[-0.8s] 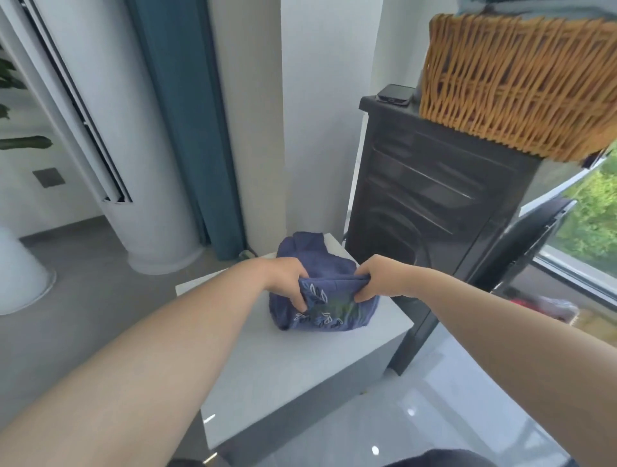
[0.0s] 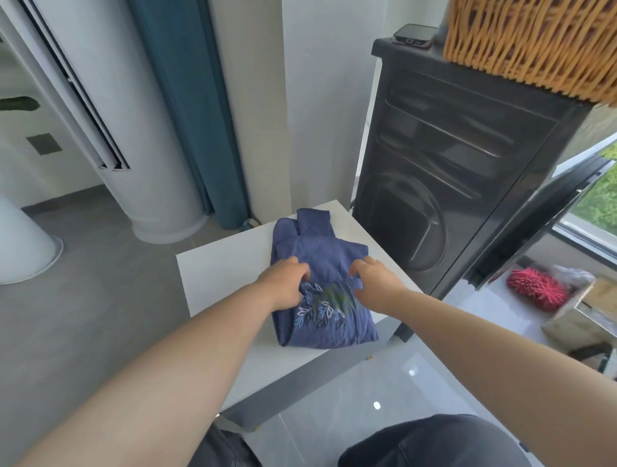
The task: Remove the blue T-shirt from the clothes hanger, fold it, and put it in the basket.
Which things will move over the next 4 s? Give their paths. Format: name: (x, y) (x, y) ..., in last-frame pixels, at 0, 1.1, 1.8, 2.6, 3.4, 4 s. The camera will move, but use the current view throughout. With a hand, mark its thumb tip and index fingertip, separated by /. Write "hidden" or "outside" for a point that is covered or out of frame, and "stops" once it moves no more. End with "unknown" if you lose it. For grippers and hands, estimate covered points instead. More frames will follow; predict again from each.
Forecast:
blue T-shirt with leaf embroidery: (323, 282) (322, 286) (317, 300) (323, 284) (328, 288) (332, 302)
left hand: (298, 291)/(307, 276) (313, 320)/(315, 311) (301, 260)/(298, 251) (311, 271)/(294, 256) (309, 281)/(303, 259) (333, 279)/(325, 252)
right hand: (356, 286)/(352, 271) (346, 309)/(343, 301) (330, 254)/(330, 248) (343, 273)/(345, 249) (344, 273)/(359, 285) (351, 287)/(359, 288)

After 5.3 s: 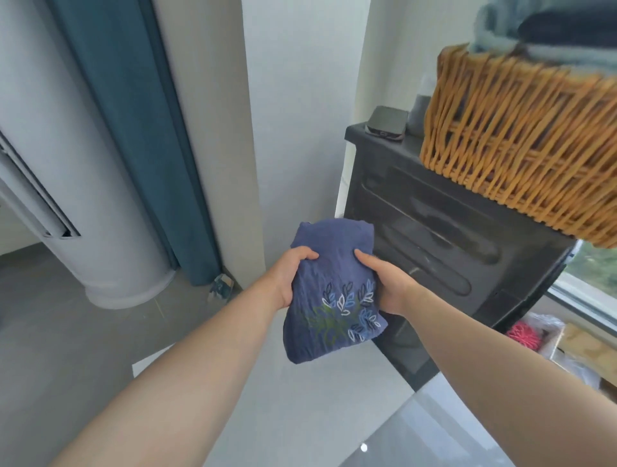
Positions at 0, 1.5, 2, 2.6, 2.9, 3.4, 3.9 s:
blue T-shirt with leaf embroidery: (334, 289) outside outside outside outside outside outside
left hand: (320, 259)/(327, 264) outside outside outside outside outside outside
right hand: (349, 252)/(338, 258) outside outside outside outside outside outside

